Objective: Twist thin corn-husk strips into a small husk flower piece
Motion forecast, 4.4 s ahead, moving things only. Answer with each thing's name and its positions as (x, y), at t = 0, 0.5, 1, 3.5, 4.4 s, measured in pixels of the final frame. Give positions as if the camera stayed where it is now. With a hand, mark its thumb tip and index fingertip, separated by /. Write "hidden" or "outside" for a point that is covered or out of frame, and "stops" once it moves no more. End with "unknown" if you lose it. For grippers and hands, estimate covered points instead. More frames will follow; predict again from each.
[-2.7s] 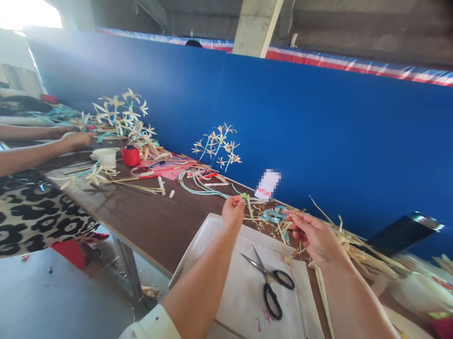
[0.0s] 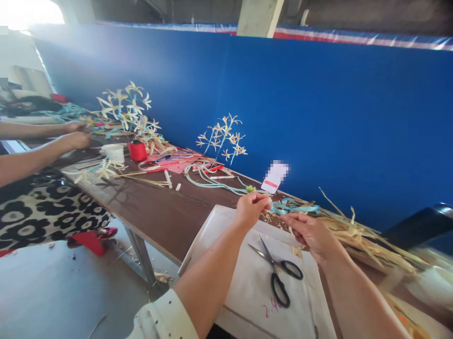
thin corn-husk strip: (274, 208) (276, 210) (280, 210) (262, 203) (276, 205)
left hand: (270, 199)/(270, 200) (284, 213)/(281, 216) (279, 207)/(275, 216) (261, 201)/(265, 203) (276, 204)/(275, 204)
right hand: (282, 215)/(281, 217) (278, 207)/(276, 206) (286, 217)/(289, 204) (347, 329)/(326, 282) (281, 209)/(282, 206)

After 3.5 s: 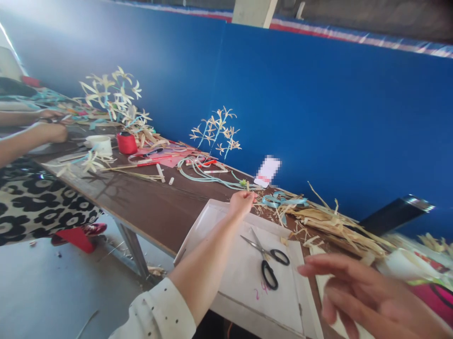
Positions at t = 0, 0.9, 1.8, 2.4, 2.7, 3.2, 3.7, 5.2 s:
thin corn-husk strip: (255, 196) (268, 198) (267, 208) (265, 207) (267, 209) stops
left hand: (254, 194)/(258, 196) (268, 197)/(267, 196) (269, 211)/(267, 205) (269, 212)/(268, 206) (270, 212)/(268, 207) (270, 212)/(268, 207) (269, 206)/(265, 204) (272, 204)/(268, 205)
right hand: (327, 301)/(311, 264) (273, 201)/(274, 199) (272, 209)/(269, 210) (272, 210)/(268, 212) (272, 210)/(267, 211) (270, 210)/(268, 211) (275, 209)/(272, 205) unknown

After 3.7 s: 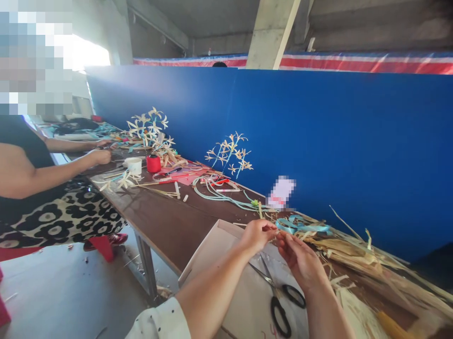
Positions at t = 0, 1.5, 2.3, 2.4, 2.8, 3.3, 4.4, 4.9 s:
left hand: (280, 231)/(277, 229) (283, 230)/(280, 231) (286, 235)/(281, 235) (286, 236)/(282, 235) (288, 236)/(282, 234) (287, 233)/(286, 236) (285, 229)/(280, 234) (287, 231)/(279, 235)

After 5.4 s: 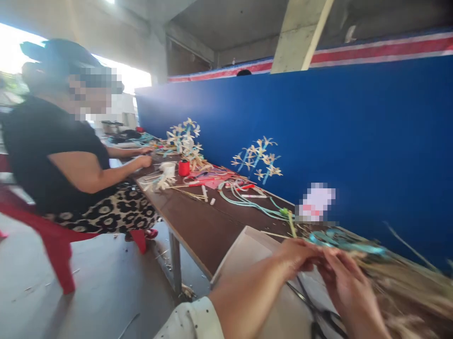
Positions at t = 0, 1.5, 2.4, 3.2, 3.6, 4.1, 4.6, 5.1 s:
thin corn-husk strip: (323, 250) (317, 245) (319, 248) (322, 242) (322, 245) (324, 245) (317, 245) (314, 245)
left hand: (327, 249)/(319, 253) (324, 243)/(314, 249) (326, 245)/(317, 252) (322, 238)/(318, 249) (322, 237)/(314, 248) (326, 239)/(322, 243) (319, 244)/(321, 244) (312, 244)/(312, 247)

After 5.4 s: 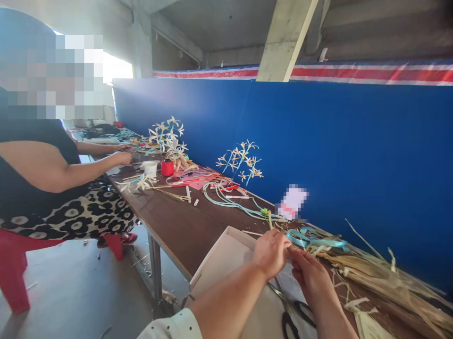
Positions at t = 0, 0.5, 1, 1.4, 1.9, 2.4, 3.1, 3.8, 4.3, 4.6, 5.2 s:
thin corn-husk strip: (289, 245) (287, 243) (289, 243) (296, 246) (292, 245) (288, 247) (288, 249) (292, 248) (291, 248) (293, 247) (298, 248)
left hand: (288, 243)/(288, 245) (280, 234)/(284, 240) (285, 240)/(288, 235) (299, 246)/(296, 247) (292, 243)/(292, 248) (287, 248)/(287, 256) (298, 255)/(292, 255) (298, 254)/(296, 256) (295, 254)/(296, 256) (296, 254)/(298, 256) (300, 246)/(300, 255)
right hand: (291, 247)/(292, 252) (293, 246)/(295, 248) (301, 247)/(299, 247) (297, 248)/(297, 247) (293, 247)/(294, 244) (289, 252)/(290, 247) (292, 254)/(291, 247) (294, 253)/(294, 247) (294, 254)/(293, 247) (297, 254)/(294, 245) (298, 253)/(296, 246)

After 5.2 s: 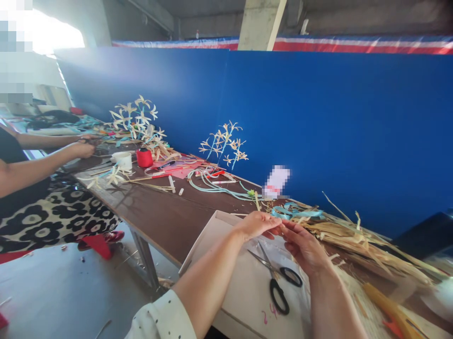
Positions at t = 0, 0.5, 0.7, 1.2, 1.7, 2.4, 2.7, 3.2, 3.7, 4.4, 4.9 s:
left hand: (284, 221)/(284, 228) (280, 221)/(277, 226) (279, 216)/(278, 224) (277, 212)/(277, 218) (281, 220)/(283, 218) (278, 222)/(279, 225) (276, 222)/(279, 224) (283, 228)/(289, 224) (287, 227)/(293, 229) (279, 222)/(289, 224) (283, 220)/(285, 225)

